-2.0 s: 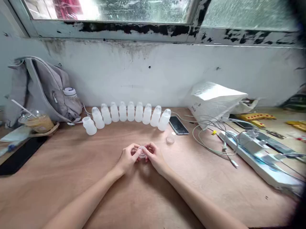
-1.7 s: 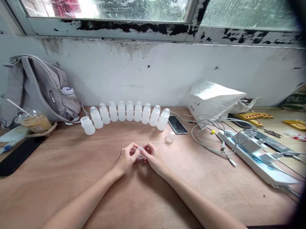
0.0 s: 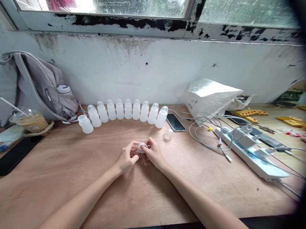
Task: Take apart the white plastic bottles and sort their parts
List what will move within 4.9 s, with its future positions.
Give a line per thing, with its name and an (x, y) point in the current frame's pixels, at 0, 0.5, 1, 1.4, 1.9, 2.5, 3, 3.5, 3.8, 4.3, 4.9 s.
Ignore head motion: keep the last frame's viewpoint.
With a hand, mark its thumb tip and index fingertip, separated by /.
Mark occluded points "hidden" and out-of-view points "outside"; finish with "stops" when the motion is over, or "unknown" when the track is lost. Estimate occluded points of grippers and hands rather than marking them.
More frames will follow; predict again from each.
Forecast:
white plastic baby bottle: (86, 124) (86, 124) (86, 124) (86, 124) (86, 124) (86, 124) (86, 124) (86, 124) (86, 124) (85, 124) (112, 131)
white screw ring with nipple: (142, 148) (142, 148) (142, 148) (142, 147) (138, 148) (134, 149) (134, 151) (134, 147) (142, 140) (138, 143) (140, 140)
left hand: (137, 158)/(141, 146) (136, 157)/(141, 146) (136, 157)/(141, 146) (141, 149)/(140, 146) (137, 148)/(137, 148) (137, 147)/(135, 145) (138, 150)/(135, 148) (138, 151)/(136, 145) (113, 130)/(108, 126) (93, 129)/(82, 126) (109, 137)/(107, 127)
right hand: (143, 146)/(146, 146) (143, 145)/(147, 147) (143, 146)/(147, 147) (143, 145)/(146, 147) (140, 148)/(142, 148) (139, 146)/(137, 142) (139, 148)/(139, 150) (139, 146)/(140, 148) (148, 140)/(147, 141) (144, 143)/(144, 143) (145, 142)/(146, 141)

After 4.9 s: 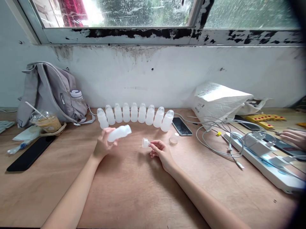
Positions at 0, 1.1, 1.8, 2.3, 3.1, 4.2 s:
white plastic baby bottle: (119, 133) (131, 146) (133, 149) (133, 149) (140, 149) (138, 147)
white screw ring with nipple: (146, 143) (145, 145) (146, 148) (146, 149) (152, 146) (152, 143)
left hand: (117, 139)/(114, 129) (127, 150)/(130, 141) (129, 152)/(133, 143) (129, 153)/(133, 144) (143, 153)/(139, 148) (141, 151)/(136, 146)
right hand: (151, 144)/(151, 144) (151, 145)/(150, 145) (153, 143)/(154, 152) (151, 145)/(155, 153) (152, 144)/(149, 142) (152, 145)/(150, 140)

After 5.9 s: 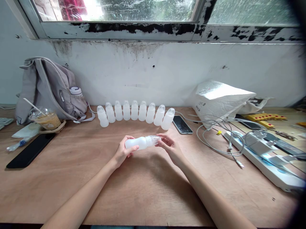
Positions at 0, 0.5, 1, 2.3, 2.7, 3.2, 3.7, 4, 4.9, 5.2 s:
white plastic baby bottle: (136, 144) (135, 144) (136, 146) (142, 151) (116, 134) (92, 126) (95, 124) stops
white screw ring with nipple: (150, 141) (149, 141) (149, 144) (153, 142) (109, 123) (88, 121) (93, 117) stops
clear plastic bottle cap: (156, 140) (155, 141) (155, 144) (157, 139) (106, 118) (86, 118) (92, 115) stops
left hand: (139, 146)/(134, 141) (137, 146)/(134, 141) (138, 149)/(133, 142) (141, 152)/(143, 148) (121, 139)/(119, 133) (100, 131)/(93, 127) (102, 128)/(90, 122) (95, 126)/(80, 122) (119, 137)/(120, 133) (122, 140)/(121, 135)
right hand: (159, 141)/(157, 136) (158, 142)/(156, 137) (158, 145)/(156, 140) (159, 137)/(155, 134) (161, 136)/(156, 137) (159, 137)/(154, 139) (158, 136)/(153, 138) (173, 133)/(173, 130) (178, 130)/(180, 126) (180, 135)/(177, 133)

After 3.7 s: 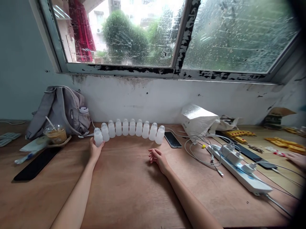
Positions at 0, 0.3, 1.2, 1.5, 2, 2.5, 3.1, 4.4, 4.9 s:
white plastic baby bottle: (160, 135) (160, 135) (160, 135) (160, 135) (160, 135) (160, 135) (166, 134) (142, 158) (137, 152)
white screw ring with nipple: (162, 130) (162, 130) (162, 130) (162, 130) (162, 130) (162, 130) (170, 130) (150, 152) (144, 144)
clear plastic bottle cap: (162, 127) (162, 127) (162, 127) (162, 127) (162, 127) (162, 127) (172, 129) (153, 151) (162, 145)
left hand: (104, 142)/(94, 136) (100, 140)/(87, 136) (120, 150)/(121, 146) (122, 153)/(120, 149) (122, 153)/(121, 148) (130, 156)/(131, 152) (135, 153)/(137, 147) (141, 166)/(143, 154) (136, 151)/(137, 153)
right hand: (152, 149)/(149, 151) (165, 146)/(165, 144) (170, 144)/(171, 141) (171, 149)/(169, 147) (171, 149)/(169, 147) (163, 146)/(163, 140) (160, 137)/(163, 137) (153, 146)/(153, 153) (163, 141)/(163, 143)

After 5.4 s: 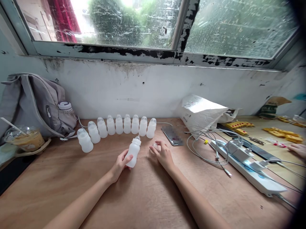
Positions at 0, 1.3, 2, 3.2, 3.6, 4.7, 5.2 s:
white plastic baby bottle: (133, 154) (138, 166) (138, 165) (134, 164) (135, 164) (133, 162) (133, 162)
white screw ring with nipple: (137, 141) (149, 159) (149, 158) (145, 154) stops
left hand: (133, 154)/(136, 153) (138, 176)/(140, 161) (140, 176)/(141, 162) (134, 163)/(140, 163) (134, 162)/(139, 164) (130, 155)/(141, 162) (131, 155)/(140, 163)
right hand: (152, 146)/(155, 143) (144, 153)/(150, 160) (144, 152)/(151, 160) (148, 149)/(147, 150) (149, 147)/(152, 153) (150, 147)/(150, 150) (146, 149)/(144, 152)

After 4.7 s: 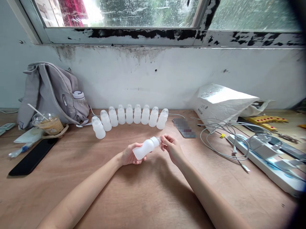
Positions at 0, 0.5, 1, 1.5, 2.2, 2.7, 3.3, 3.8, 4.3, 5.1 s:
white plastic baby bottle: (144, 149) (144, 150) (144, 150) (145, 150) (145, 150) (145, 149) (137, 135) (149, 141) (179, 126) (171, 125)
white screw ring with nipple: (155, 142) (155, 142) (155, 142) (156, 142) (156, 141) (157, 140) (152, 149) stops
left hand: (142, 144)/(151, 150) (142, 144)/(151, 152) (142, 144)/(152, 150) (143, 144)/(151, 152) (143, 145)/(150, 151) (142, 144)/(150, 151) (135, 135)/(140, 137) (146, 145)/(147, 139) (143, 142)/(144, 137) (149, 150)/(147, 142)
right hand: (162, 136)/(162, 140) (157, 139)/(155, 142) (157, 141)/(153, 141) (159, 138)/(158, 140) (161, 136)/(162, 141) (162, 137)/(161, 136) (153, 145)/(154, 147) (150, 148)/(149, 140) (174, 131)/(179, 126) (176, 126)/(182, 122)

